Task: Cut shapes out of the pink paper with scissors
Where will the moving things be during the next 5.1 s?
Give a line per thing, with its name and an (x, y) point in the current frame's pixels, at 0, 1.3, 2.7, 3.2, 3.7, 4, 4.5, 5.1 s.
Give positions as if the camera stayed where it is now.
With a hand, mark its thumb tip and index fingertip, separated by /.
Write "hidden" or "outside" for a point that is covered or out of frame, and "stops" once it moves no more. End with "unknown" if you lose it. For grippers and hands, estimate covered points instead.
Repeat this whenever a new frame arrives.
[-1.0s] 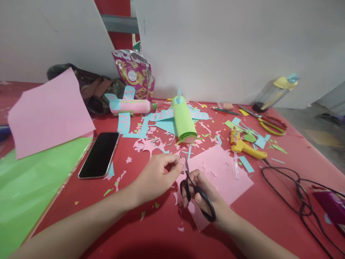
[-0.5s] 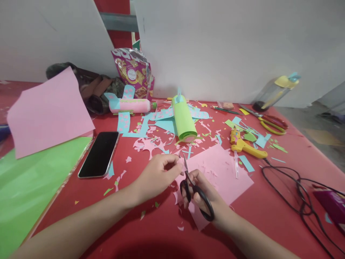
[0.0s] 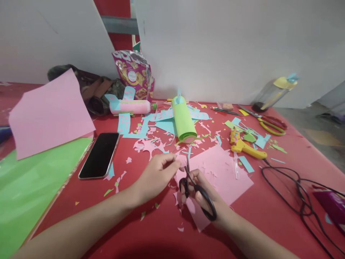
black-handled scissors: (191, 181) (211, 169) (206, 170) stops
small pink paper cutout: (182, 160) (191, 178) stops
left hand: (180, 161)/(179, 174) (188, 177)/(185, 189) (192, 177)/(183, 190) (188, 175)/(181, 189) (188, 174)/(186, 185) (187, 175)/(185, 185) (187, 175)/(186, 185) (187, 177)/(185, 188)
right hand: (198, 192)/(192, 185) (195, 179)/(209, 172) (192, 179)/(208, 172) (189, 183)/(204, 172) (192, 178)/(208, 169) stops

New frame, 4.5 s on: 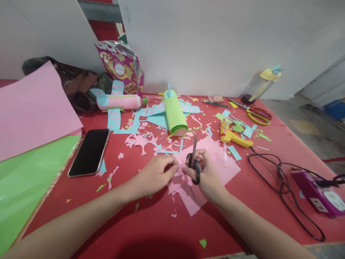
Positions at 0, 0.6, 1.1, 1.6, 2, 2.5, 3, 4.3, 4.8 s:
black-handled scissors: (193, 160) (193, 159) (194, 160) (194, 160) (192, 162) (196, 159) (196, 159) (190, 164) (187, 166)
left hand: (178, 165)/(178, 174) (178, 167)/(176, 177) (178, 167)/(176, 178) (180, 168)/(177, 178) (181, 167)/(176, 177) (179, 164)/(173, 174) (179, 164)/(173, 174) (181, 172)/(170, 181) (176, 169)/(166, 180)
right hand: (181, 168)/(196, 159) (182, 168)/(196, 160) (183, 168)/(197, 159) (182, 168)/(197, 159) (180, 171)/(194, 160) (185, 169)/(198, 159) (186, 169)/(198, 159) (178, 175)/(193, 162) (176, 177)/(189, 165)

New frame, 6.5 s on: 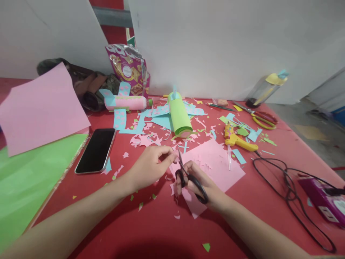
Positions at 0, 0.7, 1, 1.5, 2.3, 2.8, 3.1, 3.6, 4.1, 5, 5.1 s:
black-handled scissors: (185, 173) (185, 174) (184, 173) (184, 173) (186, 175) (185, 175) (185, 175) (185, 177) (185, 183) (183, 186) (183, 186)
small pink paper cutout: (176, 155) (175, 154) (175, 153) (176, 154) (178, 157) (178, 158) (178, 158) (178, 160) (180, 163) (180, 166) (180, 166)
left hand: (177, 153)/(174, 164) (176, 154)/(173, 165) (175, 154)/(171, 165) (177, 153)/(172, 165) (178, 155)/(171, 168) (178, 156)/(169, 169) (178, 156)/(169, 169) (181, 159)/(176, 175) (179, 161)/(174, 177) (179, 164)/(175, 179) (180, 164)/(175, 179)
right hand: (188, 181)/(189, 176) (186, 181)/(188, 176) (186, 181)/(188, 177) (186, 182)/(188, 177) (190, 182)/(187, 177) (189, 183)/(188, 179) (188, 183)/(187, 180) (188, 185)/(185, 181) (186, 188)/(183, 186) (180, 190)/(180, 189) (180, 190)/(180, 189)

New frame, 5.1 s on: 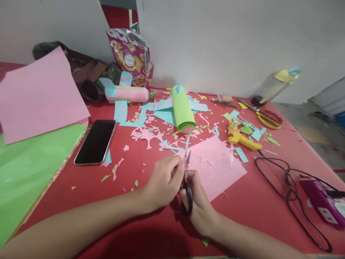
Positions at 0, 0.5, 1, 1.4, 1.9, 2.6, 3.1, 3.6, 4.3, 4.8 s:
black-handled scissors: (185, 182) (190, 170) (202, 161) (197, 164) (205, 158) (198, 162) (187, 172) stops
small pink paper cutout: (183, 162) (183, 159) (188, 171) (185, 178) (188, 167) (183, 158) (178, 148) (179, 151) stops
left hand: (183, 160)/(177, 175) (184, 158)/(178, 173) (190, 171)/(186, 186) (184, 179)/(178, 192) (185, 174)/(187, 180) (183, 156)/(176, 166) (177, 148)/(171, 159) (179, 151)/(173, 162) stops
right hand: (182, 187)/(181, 185) (187, 175)/(192, 175) (189, 171)/(201, 161) (183, 180)/(196, 163) (190, 166)/(204, 158) (186, 170)/(198, 164) (193, 185)/(188, 177) stops

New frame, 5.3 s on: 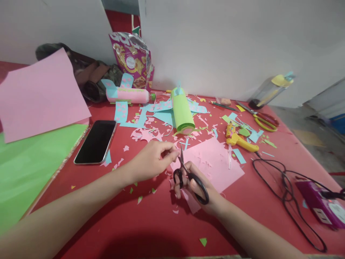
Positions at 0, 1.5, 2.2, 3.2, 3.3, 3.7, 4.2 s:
small pink paper cutout: (177, 151) (177, 152) (178, 154) (179, 155) (179, 155) (179, 158) (179, 158)
left hand: (178, 152)/(172, 162) (181, 153)/(171, 163) (182, 153)/(175, 165) (182, 153)/(177, 167) (182, 153)/(177, 168) (183, 156)/(179, 171) (182, 157)/(177, 172)

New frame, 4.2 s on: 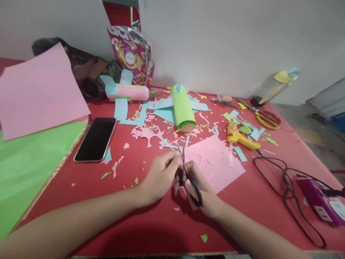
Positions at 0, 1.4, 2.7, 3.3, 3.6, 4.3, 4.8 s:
black-handled scissors: (187, 173) (197, 161) (198, 161) (200, 160) (192, 163) (186, 171) (187, 170)
small pink paper cutout: (181, 156) (183, 156) (185, 167) (186, 167) (179, 149) stops
left hand: (183, 155)/(178, 170) (185, 156)/(177, 169) (184, 163)/(178, 172) (188, 164)/(181, 175) (180, 148)/(175, 158) (179, 148)/(175, 158) (179, 151)/(175, 161)
right hand: (187, 179)/(187, 177) (193, 167)/(198, 165) (185, 170)/(198, 163) (186, 166)/(200, 162) (184, 172)/(194, 166) (191, 187)/(186, 177) (195, 187)/(187, 176)

